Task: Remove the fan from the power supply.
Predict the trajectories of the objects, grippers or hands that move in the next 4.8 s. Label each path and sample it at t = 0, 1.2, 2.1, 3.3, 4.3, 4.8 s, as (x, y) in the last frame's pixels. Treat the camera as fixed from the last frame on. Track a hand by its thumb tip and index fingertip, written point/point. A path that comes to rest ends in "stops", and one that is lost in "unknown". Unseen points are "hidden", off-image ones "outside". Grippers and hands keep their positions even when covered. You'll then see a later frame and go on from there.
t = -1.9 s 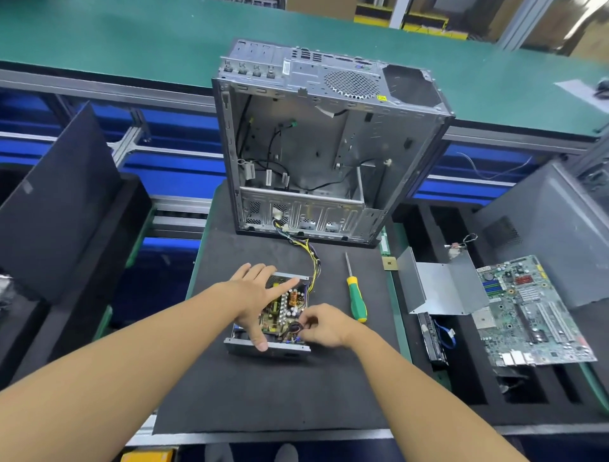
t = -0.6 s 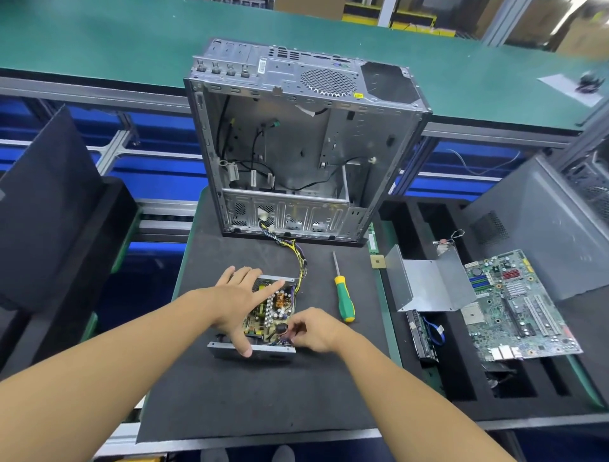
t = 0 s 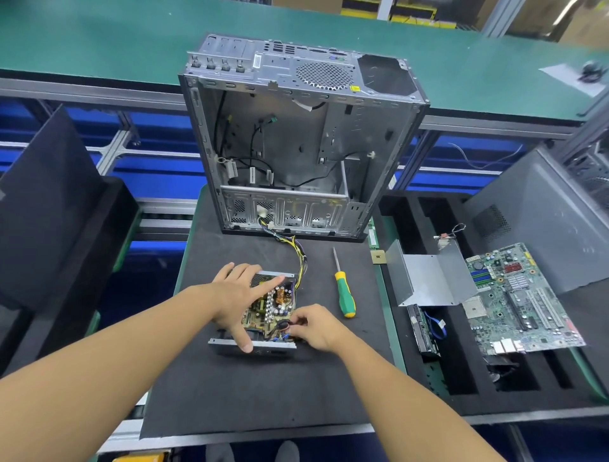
left hand: (251, 348)/(281, 270) (252, 352)/(280, 270) (251, 351)/(280, 271) (268, 312)/(212, 300) (265, 332)/(228, 315) (241, 328)/(221, 338)
right hand: (287, 330)/(293, 331) (288, 331)/(295, 326) (290, 332)/(294, 330) (280, 299)/(276, 293) (268, 330)/(273, 298) (261, 330)/(256, 324)

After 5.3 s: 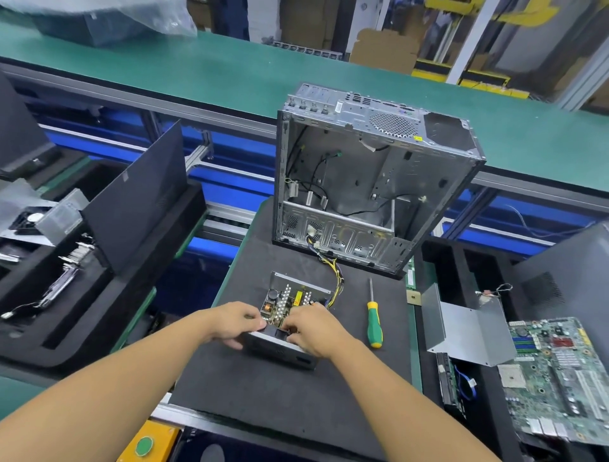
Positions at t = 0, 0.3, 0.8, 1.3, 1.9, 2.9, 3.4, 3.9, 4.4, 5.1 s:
small black cooling fan: hidden (270, 327) (271, 328) (270, 328) (268, 325) (263, 309) (313, 281) (362, 272) (420, 282) (472, 289)
left hand: (264, 322)/(259, 332) (260, 313)/(257, 321) (261, 325)/(266, 316) (262, 329)/(262, 318) (258, 319)/(259, 313) (259, 304)/(258, 296) (311, 256)/(313, 265) (354, 255)/(353, 272) (411, 264)/(408, 276) (457, 273)/(460, 288)
right hand: (284, 334)/(282, 325) (285, 326)/(279, 322) (283, 336)/(282, 323) (276, 333)/(279, 323) (272, 329)/(278, 322) (280, 296)/(278, 295) (335, 276)/(322, 292) (388, 261)/(382, 288) (449, 279)/(445, 278) (467, 307)/(490, 282)

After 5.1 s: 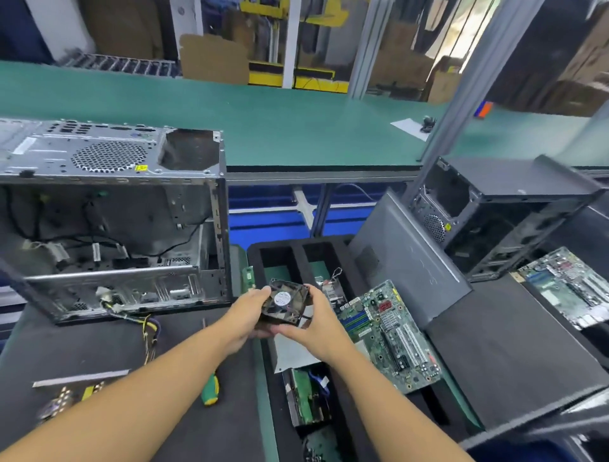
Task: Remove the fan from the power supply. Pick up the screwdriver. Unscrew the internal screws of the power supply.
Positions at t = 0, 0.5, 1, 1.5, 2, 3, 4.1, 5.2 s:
open power supply unit: (72, 403) (72, 403) (72, 403) (72, 403) (72, 403) (73, 441) (49, 457) outside
small black cooling fan: (284, 301) (308, 314) (289, 318) (291, 328) (289, 330) (284, 335) stops
green and yellow screwdriver: (209, 384) (209, 384) (209, 384) (209, 384) (209, 384) (199, 359) (88, 386) (26, 449)
left hand: (269, 288)/(280, 300) (264, 300)/(273, 312) (242, 310)/(252, 318) (232, 313)/(239, 323) (223, 310)/(233, 306) (81, 402)/(97, 358) (73, 449)/(100, 377) (89, 403)/(91, 397)
right hand: (273, 328)/(299, 286) (299, 333)/(307, 294) (288, 337)/(294, 298) (318, 337)/(308, 312) (258, 297)/(253, 277) (200, 369)/(215, 345) (106, 351)/(115, 348) (31, 439)/(35, 427)

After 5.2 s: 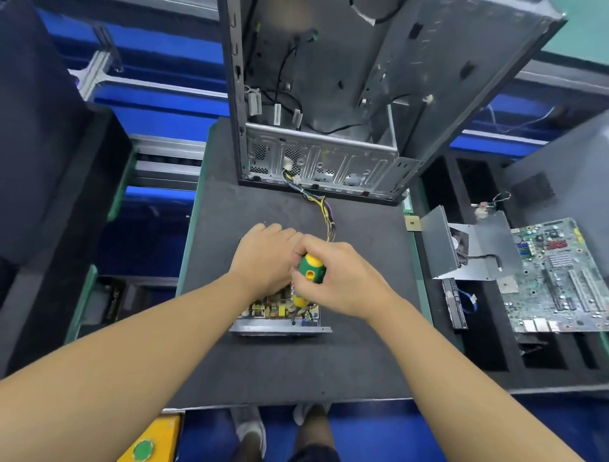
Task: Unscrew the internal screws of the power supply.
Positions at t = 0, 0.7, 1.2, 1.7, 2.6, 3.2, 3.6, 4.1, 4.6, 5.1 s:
green and yellow screwdriver: (307, 279) (307, 286) (304, 294) (301, 302) (309, 299) (308, 297) (305, 296) (304, 302) (304, 296) (299, 304)
left hand: (296, 257)/(293, 253) (302, 249)/(290, 253) (301, 243)/(288, 254) stops
right hand: (294, 272)/(299, 264) (297, 282)/(303, 273) (286, 298)/(295, 283) (287, 288)/(290, 285) (294, 296)/(315, 287) (292, 302)/(312, 292) (297, 303)/(311, 283) (306, 310)/(290, 298) (296, 310)/(309, 281) (309, 311)/(292, 302)

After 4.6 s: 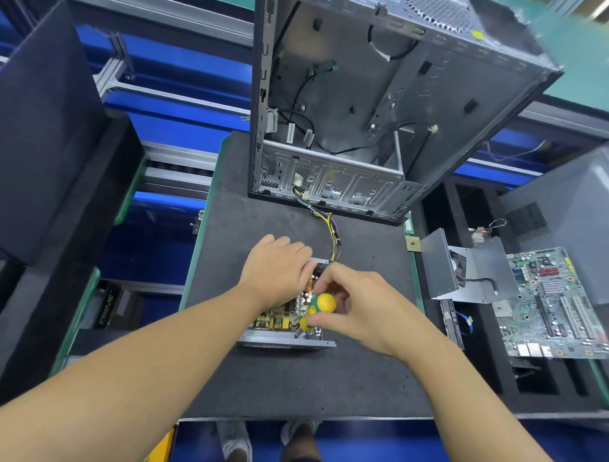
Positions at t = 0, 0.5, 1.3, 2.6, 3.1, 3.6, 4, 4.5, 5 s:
right hand: (307, 322)/(320, 294) (319, 324)/(304, 314) (316, 318)/(308, 303) (310, 317)/(308, 298) (312, 330)/(308, 332) (321, 321)/(304, 299) (322, 326)/(305, 324) (318, 323)/(303, 300) (301, 324)/(300, 321)

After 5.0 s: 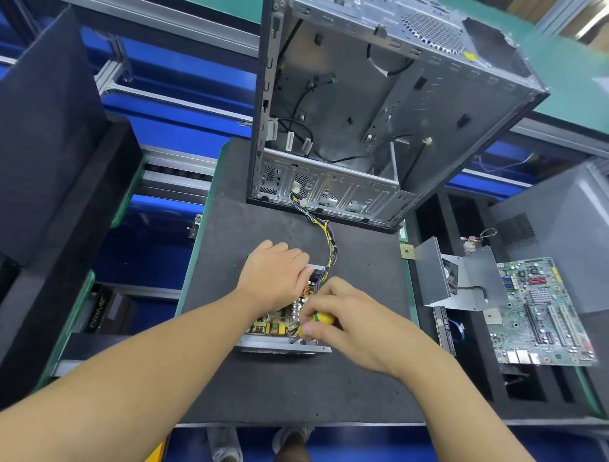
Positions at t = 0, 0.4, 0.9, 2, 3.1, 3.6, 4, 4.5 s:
green and yellow screwdriver: (314, 324) (313, 316) (309, 320) (307, 331) (315, 329) (320, 338) (316, 328) (317, 323)
left hand: (306, 262)/(292, 272) (307, 263)/(293, 272) (306, 263)/(292, 273) (305, 267)/(292, 276) (301, 286)/(296, 261) (290, 292)/(299, 253) (284, 298)/(295, 259) (282, 300)/(296, 260)
right hand: (299, 330)/(298, 326) (315, 320)/(294, 294) (299, 322)/(283, 298) (298, 305)/(306, 296) (322, 336)/(314, 317) (329, 310)/(340, 322) (315, 329)/(321, 314) (321, 326)/(321, 307)

